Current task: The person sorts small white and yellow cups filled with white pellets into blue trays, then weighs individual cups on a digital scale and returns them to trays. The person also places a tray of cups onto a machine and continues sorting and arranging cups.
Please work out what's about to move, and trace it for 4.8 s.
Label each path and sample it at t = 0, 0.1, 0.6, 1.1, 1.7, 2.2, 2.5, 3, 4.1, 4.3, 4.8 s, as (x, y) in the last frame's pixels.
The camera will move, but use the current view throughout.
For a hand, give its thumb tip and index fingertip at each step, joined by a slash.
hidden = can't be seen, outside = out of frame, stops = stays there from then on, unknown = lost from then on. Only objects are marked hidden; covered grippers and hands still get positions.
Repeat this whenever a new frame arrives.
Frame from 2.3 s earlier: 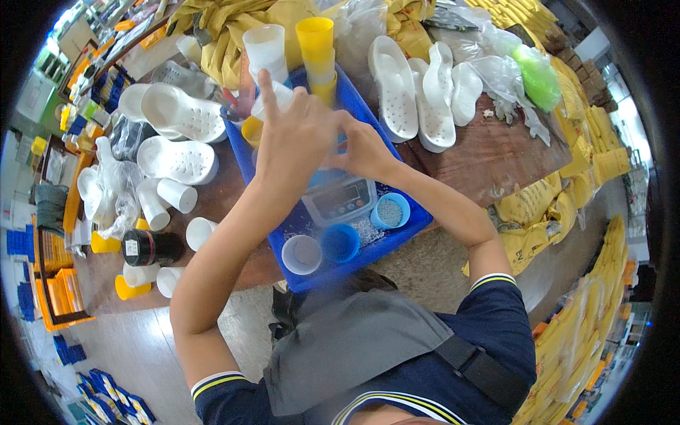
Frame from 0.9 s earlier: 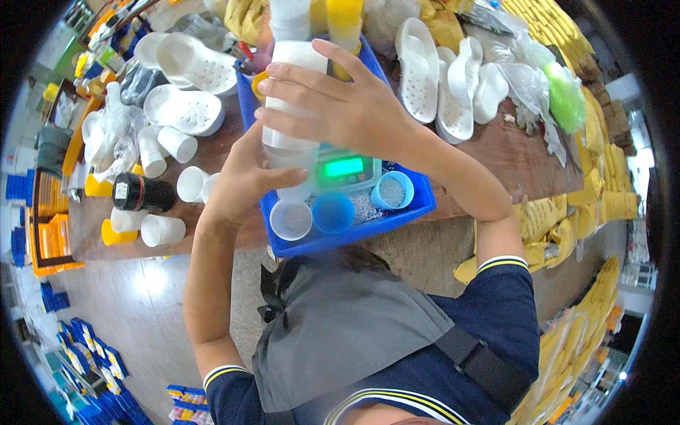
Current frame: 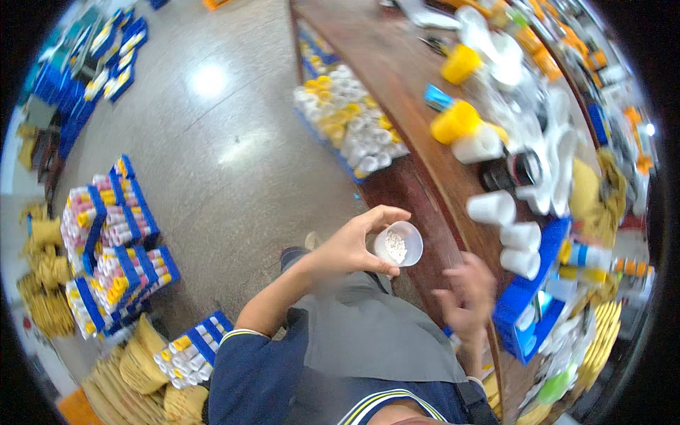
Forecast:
translucent cup of pellets: (398, 244) (352, 222) (220, 93) (198, 44) (172, 23) (150, 12) (137, 18) (124, 28) (124, 72) (123, 72) (118, 79)
left hand: (395, 276)/(411, 220) (351, 250)/(361, 199) (219, 162)/(218, 168) (203, 129)/(206, 137) (200, 99)/(205, 107) (165, 63)/(169, 67) (155, 57)/(160, 61) (152, 56)/(159, 56) (126, 62)/(125, 65) (122, 67)/(123, 70) (115, 78)/(116, 81)
right hand: (453, 290)/(469, 272) (376, 255)/(377, 235) (233, 93)/(230, 92) (206, 42)/(204, 40) (177, 18)/(174, 17) (155, 8)/(153, 8) (142, 12)/(140, 12) (127, 26)/(126, 25) (125, 64)/(124, 63) (126, 64)/(127, 62) (118, 69)/(119, 69)

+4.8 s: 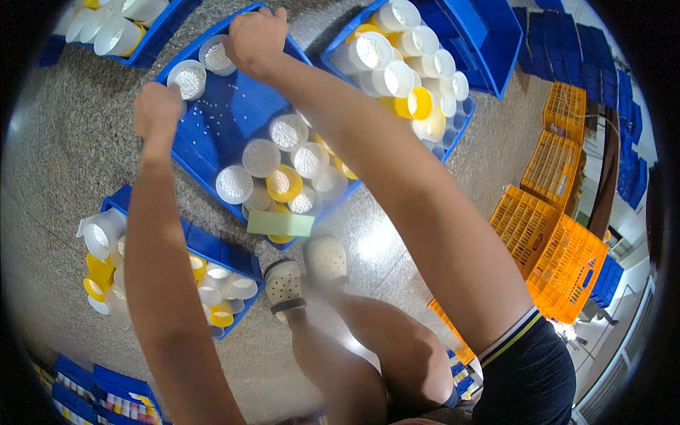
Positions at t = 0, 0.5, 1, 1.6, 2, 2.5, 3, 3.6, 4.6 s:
translucent cup of pellets: (218, 55) (242, 22) stops
yellow cup of pellets: (311, 29) outside stops
left hand: (170, 83)/(161, 99) (283, 344)/(279, 351) (439, 244)/(426, 255) (531, 78)/(517, 75) outside unknown
right hand: (235, 40)/(241, 39) (421, 346)/(420, 339) (532, 279)/(523, 279) (607, 143)/(603, 142) unknown

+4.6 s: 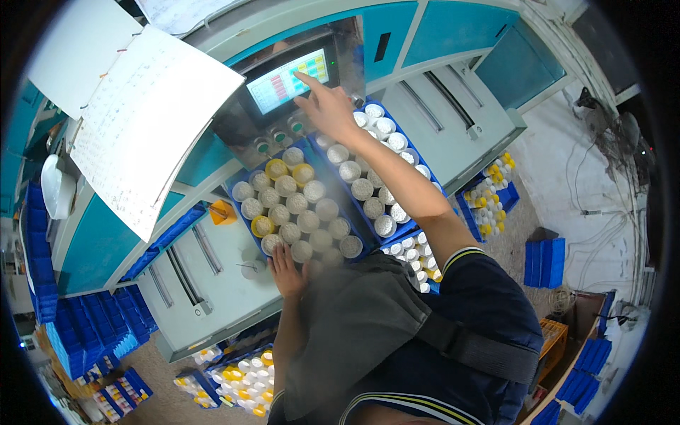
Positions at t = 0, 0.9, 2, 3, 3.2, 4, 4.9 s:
left hand: (307, 262)/(285, 244) (307, 263)/(287, 245) (317, 281)/(302, 278) (371, 408)/(375, 405) (381, 409)/(386, 402) outside (257, 410)/(254, 407)
right hand: (302, 100)/(299, 75) (385, 203)/(395, 182) (391, 186)/(390, 169) (302, 397)/(292, 399) outside outside/(333, 422) (282, 416)/(279, 412)

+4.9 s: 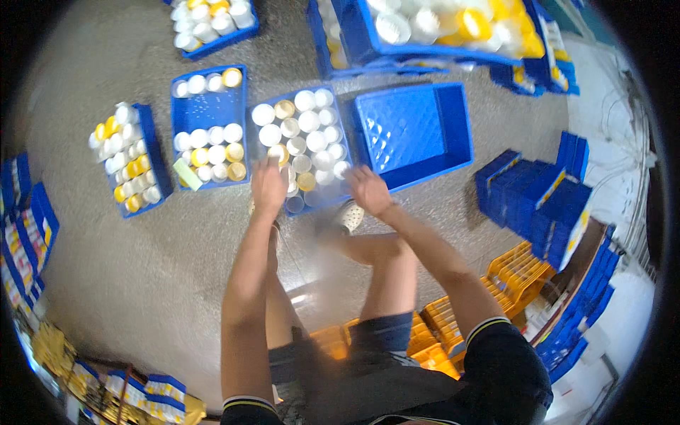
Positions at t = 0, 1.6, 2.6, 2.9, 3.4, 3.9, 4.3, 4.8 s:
translucent cup of pellets: (181, 88) (181, 88) (181, 88) (182, 82) (205, 80) (277, 97) (280, 104) (287, 104)
translucent cup of pellets: (197, 84) (197, 84) (197, 84) (199, 82) (223, 95) (282, 120) (284, 127) (290, 129)
translucent cup of pellets: (215, 82) (215, 82) (215, 82) (217, 81) (268, 83) (308, 154) (307, 156) (303, 150)
yellow cup of pellets: (232, 78) (232, 78) (232, 78) (246, 90) (265, 108) (319, 161) stops
left hand: (285, 168)/(279, 158) (332, 103)/(327, 99) (178, 101)/(172, 100) (192, 81)/(186, 83) (213, 85)/(204, 83) (279, 108)/(276, 104) (280, 116)/(277, 113) (289, 120)/(286, 115)
right hand: (351, 187)/(345, 173) (344, 151)/(341, 149) (262, 99)/(255, 95) (229, 86)/(227, 83) (278, 94)/(282, 90) (310, 172)/(313, 166) (308, 174)/(311, 168) (300, 167)/(304, 166)

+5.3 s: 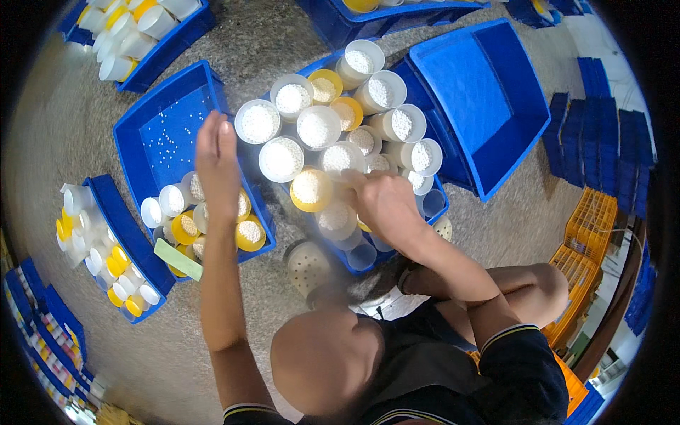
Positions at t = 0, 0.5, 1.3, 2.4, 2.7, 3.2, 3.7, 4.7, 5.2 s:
green paper slip: (177, 259) (177, 259) (177, 259) (177, 259) (177, 259) (177, 259) (177, 259) (181, 268) (175, 283)
left hand: (224, 123)/(218, 112) (248, 130)/(238, 121) (290, 361)/(291, 320) (273, 363)/(285, 330) (276, 329)/(324, 329) (377, 326)/(382, 321) (163, 219)/(153, 209) (183, 268)/(178, 270) (171, 286)/(173, 288)
right hand: (349, 192)/(349, 173) (333, 119)/(332, 80) (445, 144)/(428, 117) (396, 226)/(368, 213) (372, 234)/(346, 222) (387, 265)/(360, 260) (384, 256)/(356, 252) (387, 247)/(361, 243) (385, 248)/(358, 245)

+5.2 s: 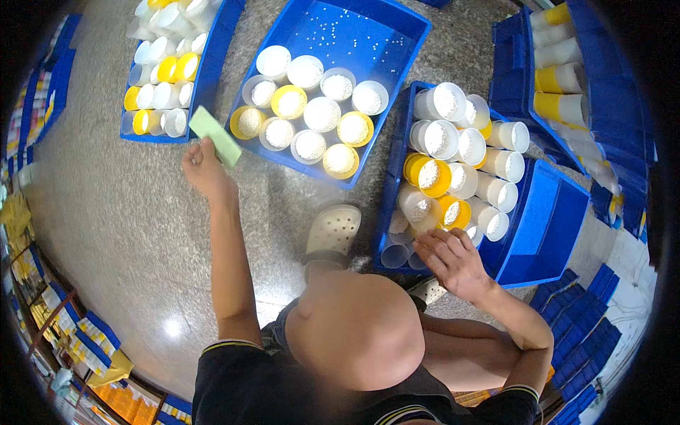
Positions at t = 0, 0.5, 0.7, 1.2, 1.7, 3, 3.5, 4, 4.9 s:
green paper slip: (216, 136) (303, 21) (345, 28) stops
translucent cup of pellets: (273, 62) (273, 62) (273, 62) (273, 59) (271, 50) (502, 127) stops
translucent cup of pellets: (305, 72) (305, 72) (305, 72) (306, 72) (299, 67) (485, 162) (486, 153) (493, 157) (493, 157)
translucent cup of pellets: (337, 84) (337, 84) (337, 84) (337, 84) (334, 75) (493, 203) (481, 184) stops
translucent cup of pellets: (370, 98) (370, 98) (370, 98) hidden hidden (474, 232) (467, 215) (468, 215) (475, 218)
left hand: (205, 135)/(202, 139) (290, 19)/(286, 15) (281, 32)/(274, 27) (291, 69)/(283, 69) (279, 59)/(272, 57) (486, 143)/(485, 134) (484, 132)/(483, 122) (447, 175)/(462, 156) (431, 164)/(441, 132)
right hand: (433, 262)/(420, 244) (435, 264)/(423, 245) (433, 257)/(420, 237) (359, 99)/(355, 96) (348, 95)/(352, 97) (478, 236)/(483, 233) (473, 210)/(476, 207) (465, 230)/(466, 223) (476, 234)/(478, 215)

